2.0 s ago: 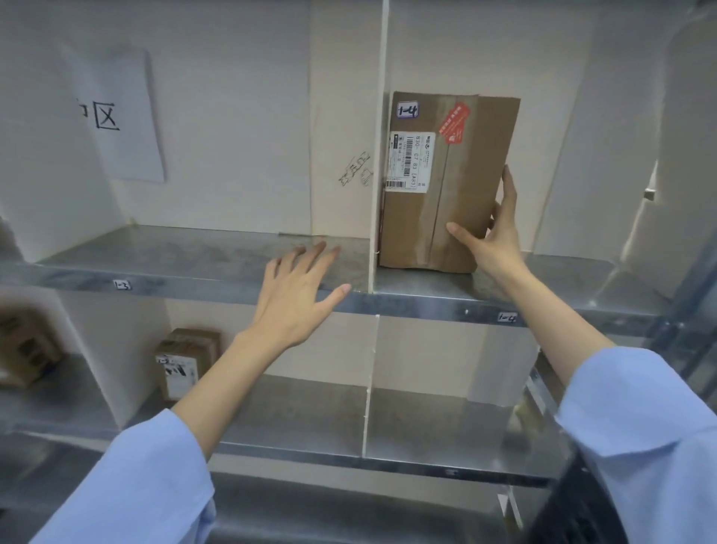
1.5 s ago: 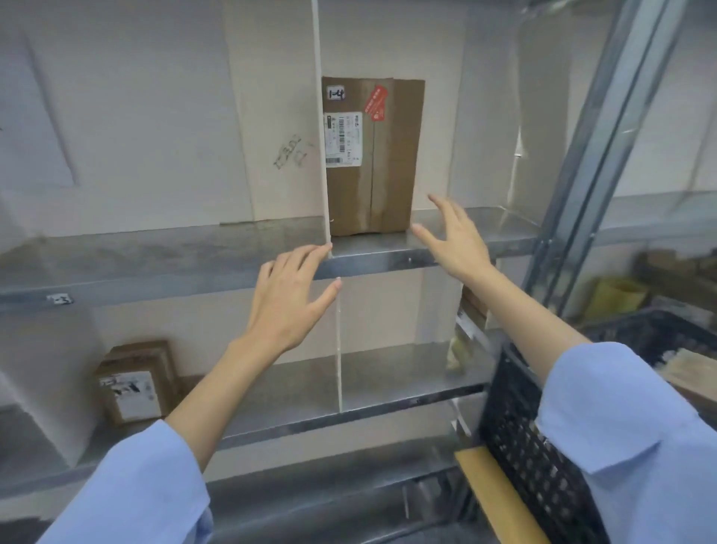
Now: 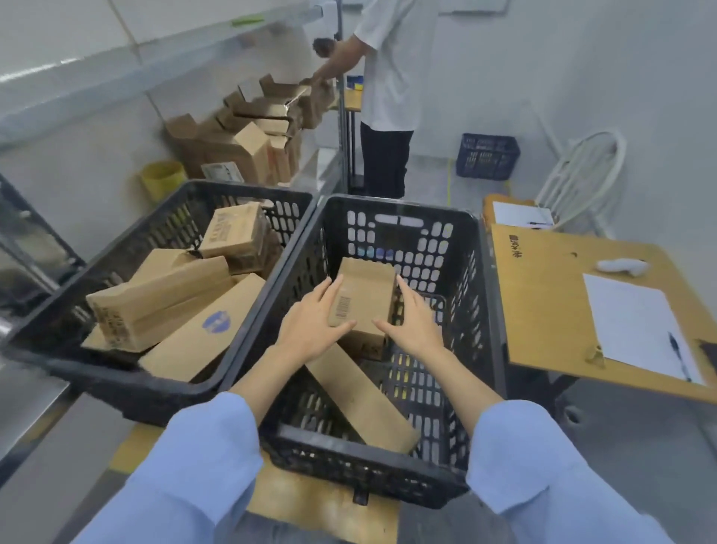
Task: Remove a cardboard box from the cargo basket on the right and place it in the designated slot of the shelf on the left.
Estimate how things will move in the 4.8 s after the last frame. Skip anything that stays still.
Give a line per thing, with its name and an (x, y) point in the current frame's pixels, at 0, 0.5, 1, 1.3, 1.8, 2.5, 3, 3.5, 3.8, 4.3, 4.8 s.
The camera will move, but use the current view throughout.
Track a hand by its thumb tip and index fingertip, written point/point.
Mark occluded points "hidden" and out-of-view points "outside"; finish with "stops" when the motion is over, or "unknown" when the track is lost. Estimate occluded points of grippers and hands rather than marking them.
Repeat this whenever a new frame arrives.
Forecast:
medium cardboard box with barcode, marked 2-4: (364, 298) (364, 298) (363, 293) (365, 293) (370, 283) (348, 240) (135, 320) outside hidden hidden hidden
left hand: (357, 315)/(339, 270) (350, 334)/(337, 286) (357, 339)/(329, 294) (360, 338)/(337, 297) (364, 322)/(338, 283) (347, 314)/(292, 249) (133, 424)/outside outside unknown
right hand: (370, 317)/(400, 275) (371, 345)/(399, 299) (361, 340)/(394, 292) (363, 341)/(397, 288) (372, 332)/(399, 274) (377, 316)/(403, 223) (204, 363)/(238, 243) outside unknown

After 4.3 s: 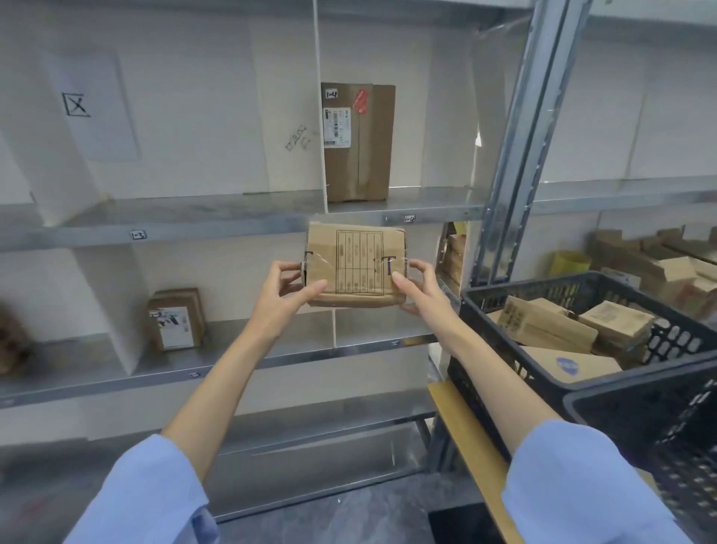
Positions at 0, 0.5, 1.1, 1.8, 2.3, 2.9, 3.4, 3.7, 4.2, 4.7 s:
medium cardboard box with barcode, marked 2-4: (355, 265) (321, 266) (281, 262) (357, 293) (393, 302) (414, 288) (427, 286) stops
left hand: (325, 283)/(307, 271) (295, 316)/(271, 257) (254, 324)/(233, 270) (317, 336)/(306, 287) (356, 337)/(351, 302) (386, 308)/(377, 289) (393, 308)/(386, 294) (393, 309)/(385, 294) (389, 308)/(384, 289) (432, 331)/(429, 299)
right hand: (394, 274)/(403, 261) (352, 323)/(367, 257) (303, 319)/(330, 266) (368, 318)/(401, 287) (397, 324)/(424, 297) (419, 306)/(441, 285) (431, 306)/(452, 290) (434, 303)/(452, 290) (415, 302)/(439, 286) (470, 322)/(499, 303)

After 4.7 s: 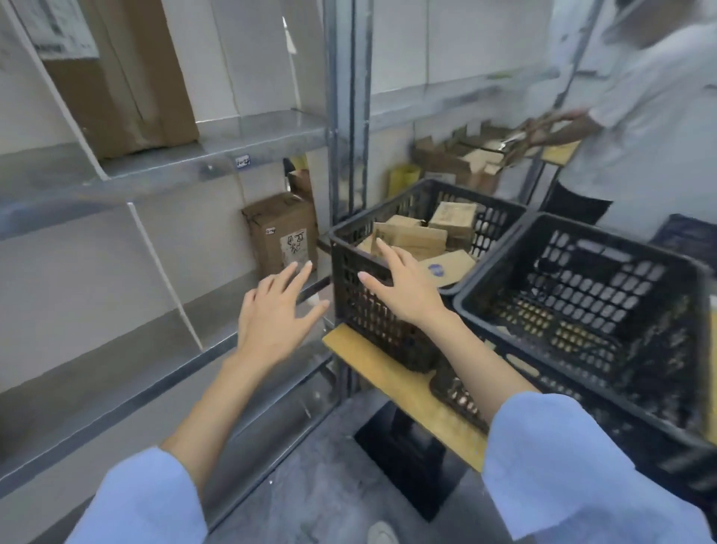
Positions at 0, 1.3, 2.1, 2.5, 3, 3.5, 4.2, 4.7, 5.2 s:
long narrow cardboard box marked 1-3: hidden (532, 377) (544, 383) (542, 380) (577, 284) (618, 201) (536, 166) (357, 222) (156, 265)
left hand: (327, 295)/(307, 258) (529, 324)/(518, 293) (518, 356)/(507, 330) (518, 358)/(506, 335) (558, 283)/(553, 242) (595, 209)/(574, 173) (502, 182)/(462, 147) (343, 248)/(310, 216) (217, 363)/(163, 280)
right hand: (362, 268)/(380, 236) (530, 328)/(545, 310) (526, 369)/(542, 349) (530, 366)/(537, 353) (565, 292)/(601, 273) (593, 217)/(606, 201) (511, 197)/(519, 173) (353, 295)/(370, 197) (225, 358)/(236, 255)

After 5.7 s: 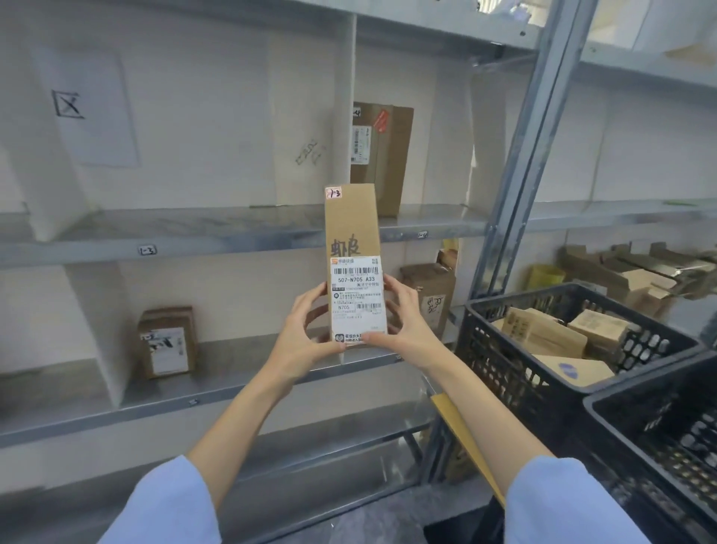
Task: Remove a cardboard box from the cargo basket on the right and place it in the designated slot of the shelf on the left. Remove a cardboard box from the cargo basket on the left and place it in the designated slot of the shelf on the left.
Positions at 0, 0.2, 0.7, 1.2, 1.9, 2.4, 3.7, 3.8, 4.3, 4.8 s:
long narrow cardboard box marked 1-3: (355, 264) (314, 250) (240, 202) (207, 172) (61, 128) (42, 130) hidden hidden hidden hidden
left hand: (354, 341)/(330, 282) (329, 331)/(304, 279) (237, 300)/(205, 238) (191, 250)/(160, 205) (80, 221)/(72, 193) (95, 228)/(86, 205) (519, 298)/(515, 267) (528, 303)/(523, 273) (522, 312)/(521, 287) (526, 322)/(527, 313)
right hand: (358, 337)/(378, 277) (333, 328)/(353, 272) (246, 277)/(261, 229) (203, 245)/(224, 201) (117, 200)/(146, 160) (114, 201)/(144, 170) (553, 297)/(571, 272) (564, 307)/(582, 283) (535, 316)/(563, 304) (522, 321)/(554, 318)

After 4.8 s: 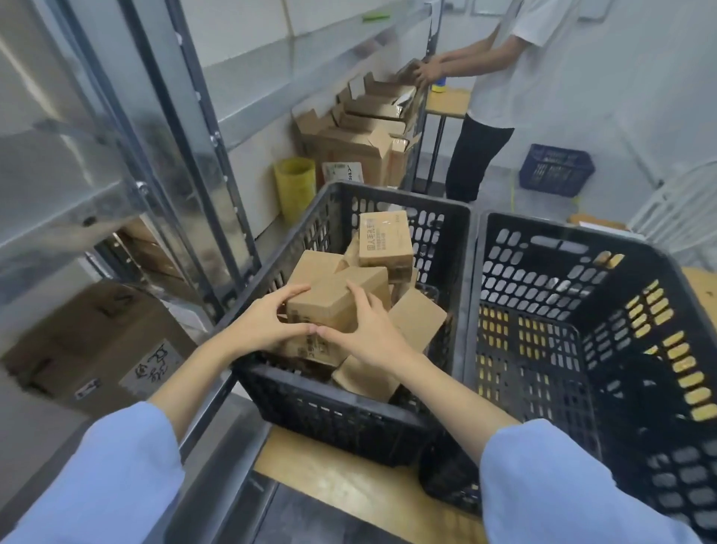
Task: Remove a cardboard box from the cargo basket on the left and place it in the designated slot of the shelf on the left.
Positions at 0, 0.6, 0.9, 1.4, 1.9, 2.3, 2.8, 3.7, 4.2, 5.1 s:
narrow cardboard box marked 1-1: (338, 298) (348, 284) (378, 318) (410, 432) (378, 516) outside hidden hidden hidden hidden
left hand: (323, 329)/(310, 287) (343, 336)/(319, 281) (380, 402)/(357, 329) outside/(380, 469) outside/(284, 539) outside unknown
right hand: (315, 325)/(348, 278) (348, 349)/(366, 276) (418, 403)/(418, 323) outside/(468, 414) outside/(423, 391) outside/(418, 506) outside unknown

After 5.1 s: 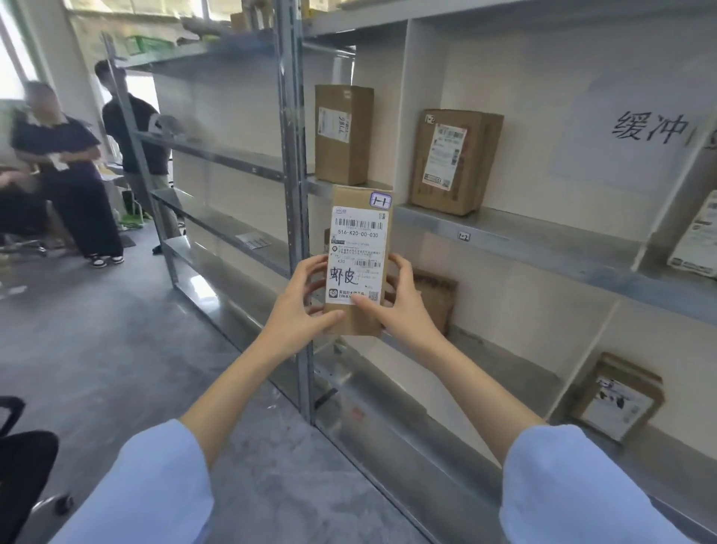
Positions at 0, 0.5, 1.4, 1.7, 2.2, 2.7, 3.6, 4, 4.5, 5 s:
narrow cardboard box marked 1-1: (358, 260) (328, 173) (371, 150) (377, 151) (353, 142) hidden hidden hidden hidden hidden
left hand: (343, 311)/(330, 257) (314, 207)/(306, 169) (321, 168)/(331, 151) (321, 174)/(333, 159) (341, 187)/(357, 172) (447, 261)/(479, 238) unknown
right hand: (352, 299)/(384, 255) (321, 203)/(349, 172) (368, 171)/(392, 145) (372, 174)/(398, 152) (358, 187)/(376, 161) (483, 282)/(535, 251) unknown

